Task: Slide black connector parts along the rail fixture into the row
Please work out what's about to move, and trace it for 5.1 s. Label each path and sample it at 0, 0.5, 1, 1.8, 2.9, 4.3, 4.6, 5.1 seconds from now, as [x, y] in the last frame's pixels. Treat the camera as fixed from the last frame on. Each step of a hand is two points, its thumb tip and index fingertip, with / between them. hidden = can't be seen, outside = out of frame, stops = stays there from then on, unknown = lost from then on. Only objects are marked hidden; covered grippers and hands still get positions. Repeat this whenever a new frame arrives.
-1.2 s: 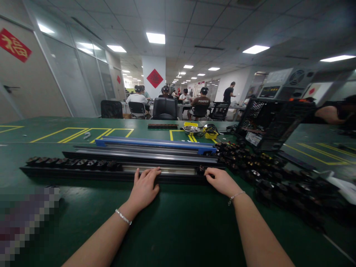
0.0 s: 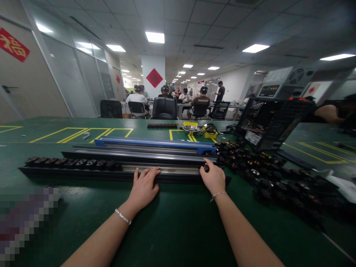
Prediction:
small black connector part: [206, 168] [209, 168] [211, 167] [212, 167] [219, 166] hidden hidden hidden
right hand: [204, 167]/[204, 159] [205, 168]/[206, 157] [208, 168]/[209, 159] [208, 169]/[215, 161] [213, 169]/[218, 160] [239, 177]/[241, 174] [237, 175]/[238, 171] [243, 178]/[239, 174]

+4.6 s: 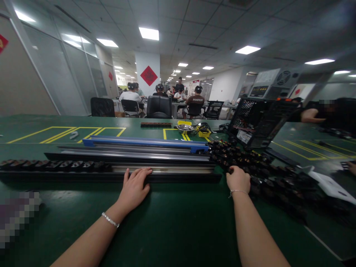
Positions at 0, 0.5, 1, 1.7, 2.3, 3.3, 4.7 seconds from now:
small black connector part: [100, 166] [100, 166] [100, 166] [100, 166] [100, 166] [107, 167] [113, 167]
left hand: [146, 184]/[152, 173] [146, 184]/[152, 173] [146, 184]/[152, 172] [146, 184]/[152, 172] [121, 170]/[113, 161] [117, 169]/[111, 165] [120, 170]/[120, 165]
right hand: [229, 173]/[230, 169] [234, 176]/[231, 172] [224, 173]/[222, 171] [222, 172]/[227, 168] [229, 169]/[228, 167] [195, 169]/[192, 164] [196, 170]/[191, 164]

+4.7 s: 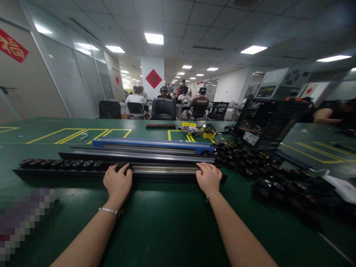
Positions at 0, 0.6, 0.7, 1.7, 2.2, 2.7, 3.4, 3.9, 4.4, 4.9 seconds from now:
small black connector part: [121, 166] [125, 167] [126, 166] [128, 167] [130, 166] [132, 166] [134, 165] [134, 166] [136, 166] [137, 166]
left hand: [127, 169]/[127, 165] [130, 169]/[131, 166] [131, 170]/[131, 166] [134, 170]/[135, 167] [134, 170]/[137, 167] [136, 171]/[139, 166] [137, 171]/[140, 166] [137, 171]/[129, 163] [137, 171]/[132, 165] [137, 171]/[133, 165]

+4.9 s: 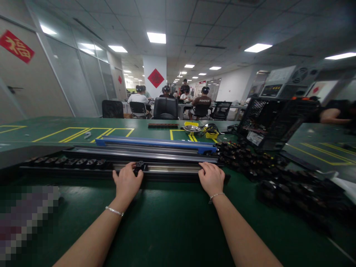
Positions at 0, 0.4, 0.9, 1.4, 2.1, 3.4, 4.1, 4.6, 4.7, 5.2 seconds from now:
small black connector part: [140, 165] [142, 165] [146, 166] [148, 166] [149, 165] [154, 166] [157, 166] [157, 166] [158, 166] [160, 166]
left hand: [139, 170]/[135, 164] [140, 170]/[137, 164] [141, 171]/[140, 165] [142, 172]/[143, 167] [144, 172]/[144, 167] [148, 175]/[149, 168] [150, 176]/[152, 167] [150, 177]/[152, 167] [151, 178]/[153, 167] [152, 179]/[155, 167]
right hand: [203, 170]/[199, 164] [203, 170]/[199, 164] [203, 170]/[199, 164] [203, 170]/[199, 164] [203, 170]/[199, 164] [203, 170]/[199, 164] [174, 181]/[168, 171] [169, 182]/[160, 171] stops

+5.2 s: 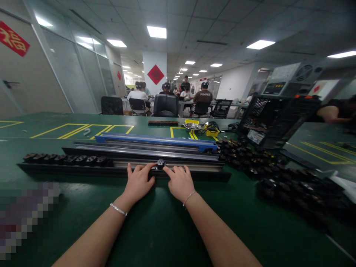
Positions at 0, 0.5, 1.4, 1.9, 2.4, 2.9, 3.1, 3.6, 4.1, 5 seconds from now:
small black connector part: [161, 164] [164, 164] [171, 165] [174, 165] [176, 165] [184, 165] [186, 165] [189, 166] [191, 166] [195, 165]
right hand: [171, 180]/[163, 168] [175, 179]/[167, 169] [183, 177]/[174, 169] [185, 177]/[176, 169] [189, 177]/[180, 169] [196, 176]/[187, 170] [198, 175]/[189, 170] [200, 173]/[193, 171] [201, 172]/[194, 172] [191, 165]/[196, 159]

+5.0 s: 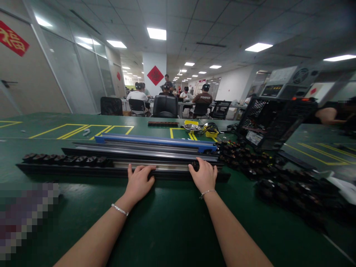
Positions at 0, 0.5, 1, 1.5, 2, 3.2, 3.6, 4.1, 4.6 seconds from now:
small black connector part: [195, 165] [196, 165] [197, 165] [199, 165] [203, 165] [208, 166] [212, 165] [215, 165] [219, 164]
right hand: [191, 165]/[196, 159] [193, 166]/[197, 158] [195, 167]/[198, 158] [197, 167]/[200, 158] [201, 167]/[203, 159] [206, 167]/[208, 161] [209, 168]/[210, 163] [211, 167]/[217, 161] [215, 167]/[220, 161]

